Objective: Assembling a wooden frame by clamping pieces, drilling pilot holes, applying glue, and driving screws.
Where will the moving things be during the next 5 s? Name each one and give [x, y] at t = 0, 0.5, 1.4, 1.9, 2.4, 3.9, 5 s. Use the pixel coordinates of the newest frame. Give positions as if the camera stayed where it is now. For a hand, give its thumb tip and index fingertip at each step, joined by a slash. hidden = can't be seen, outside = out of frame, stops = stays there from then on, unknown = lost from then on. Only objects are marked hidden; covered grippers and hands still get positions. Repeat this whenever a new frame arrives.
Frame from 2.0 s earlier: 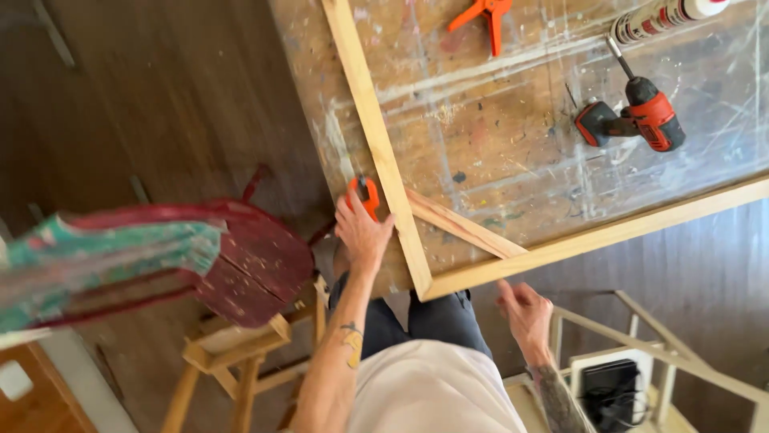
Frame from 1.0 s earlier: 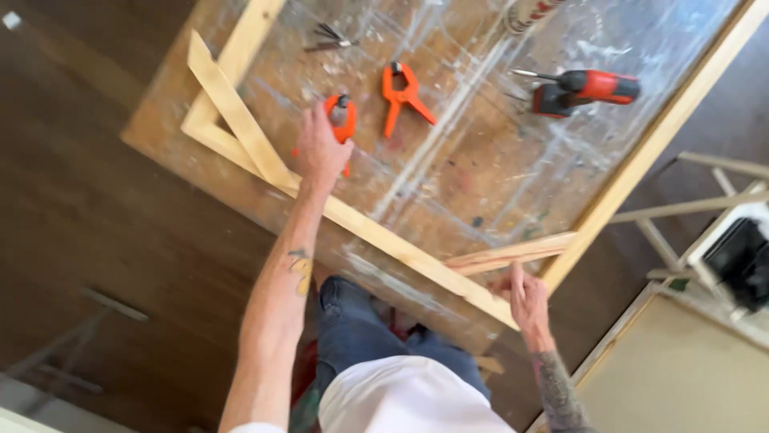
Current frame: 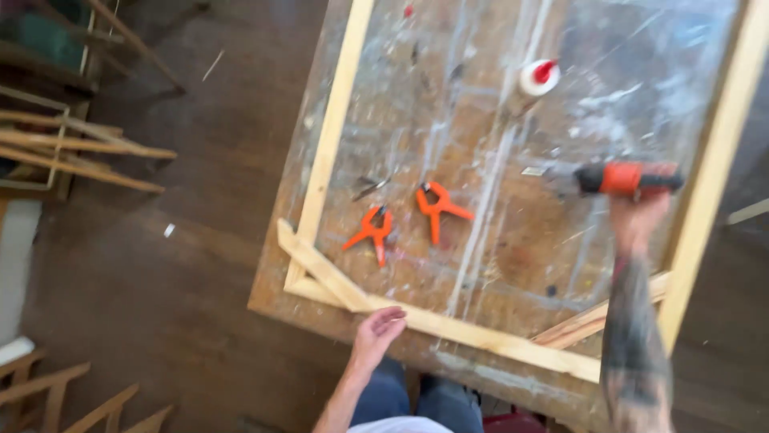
red and black cordless drill: [627, 180] [547, 348] [554, 289] [461, 268] [450, 267] [446, 266] [443, 262]
screwdriver bit in metal holder: [547, 172] [516, 268] [518, 232] [529, 246] stops
left hand: [406, 325]/[403, 312] [549, 281]/[534, 301] [536, 241]/[522, 252] [466, 278]/[461, 269] [445, 263]/[450, 251] [451, 270]/[461, 261] [452, 268]/[462, 262]
right hand: [621, 183]/[626, 191] [538, 355]/[532, 325] [551, 306]/[547, 274] [559, 216]/[559, 203] unknown

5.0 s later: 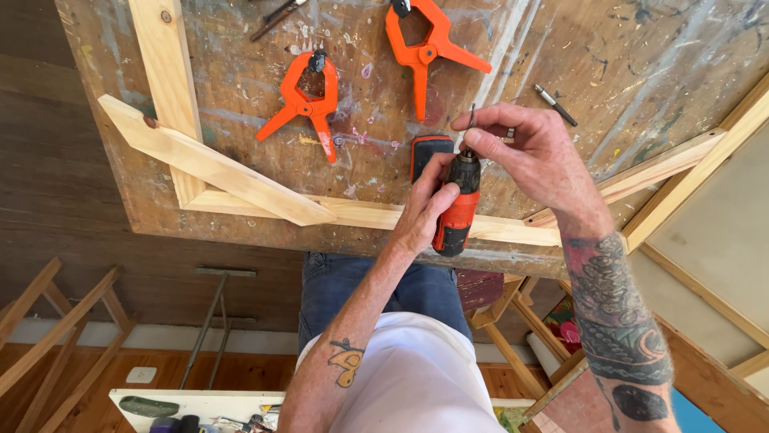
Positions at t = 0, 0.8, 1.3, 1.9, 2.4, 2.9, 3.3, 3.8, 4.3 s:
red and black cordless drill: [452, 200] [451, 199] [451, 196] [451, 198] [452, 197] [451, 198] [450, 196] [441, 213] [477, 261]
left hand: [456, 188]/[465, 165] [457, 187]/[463, 162] [455, 181]/[450, 152] [468, 180]/[458, 153] [474, 180]/[455, 146] [459, 174]/[460, 152] [476, 180]/[460, 153] [447, 194]/[436, 183] [522, 247]/[505, 247]
right hand: [469, 132]/[458, 124] [469, 132]/[457, 136] [469, 126]/[456, 136] [468, 127]/[455, 138] [468, 127]/[455, 138] [470, 125]/[456, 132] [487, 127]/[467, 123] [453, 203]/[442, 195] [484, 250]/[470, 224]

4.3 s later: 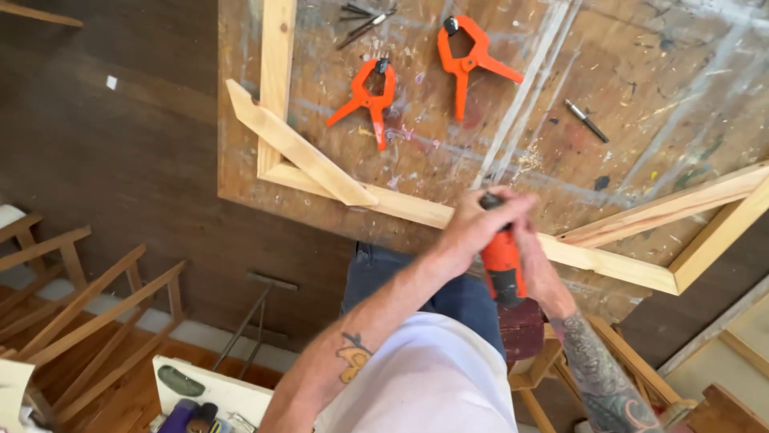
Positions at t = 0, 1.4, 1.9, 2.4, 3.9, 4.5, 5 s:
red and black cordless drill: [501, 250] [751, 133] stops
mitred wooden corner brace: [299, 148] [260, 189] [215, 246] [211, 265] [92, 413] [96, 424] [14, 395]
left hand: [530, 196]/[517, 200] [275, 208]/[285, 174] [224, 253]/[212, 235] [206, 296]/[205, 263] outside outside outside
right hand: [506, 229]/[495, 206] [641, 46]/[568, 18] outside unknown

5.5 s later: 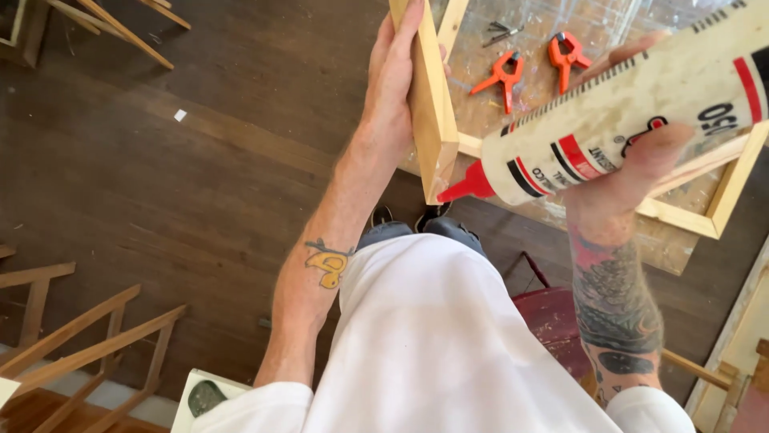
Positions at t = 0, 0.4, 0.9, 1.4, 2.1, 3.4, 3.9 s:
white glue bottle with red nozzle: [625, 120] [645, 105] [676, 94] outside [674, 38] outside outside
mitred wooden corner brace: [427, 87] [448, 95] [468, 85] [512, 25] outside [558, 29] [557, 35]
left hand: [417, 8]/[421, 8] [444, 8]/[451, 13] outside/[470, 7] outside outside outside outside
right hand: [662, 138]/[646, 49] [757, 106]/[703, 35] outside outside [680, 47]/[667, 50] [607, 168]/[571, 123] [621, 163]/[572, 142]

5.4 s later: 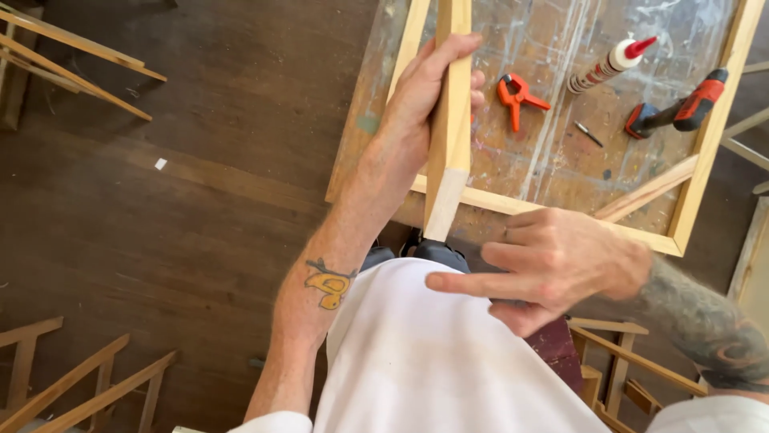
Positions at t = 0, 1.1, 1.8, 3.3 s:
mitred wooden corner brace: [452, 106] [448, 117] [426, 153] [408, 183]
left hand: [480, 41]/[474, 32] [474, 43]/[468, 47] [412, 203]/[410, 162] [393, 222]/[393, 185]
right hand: [490, 294]/[438, 270] [501, 227]/[452, 203] [550, 165]/[535, 102] [535, 144]/[493, 107]

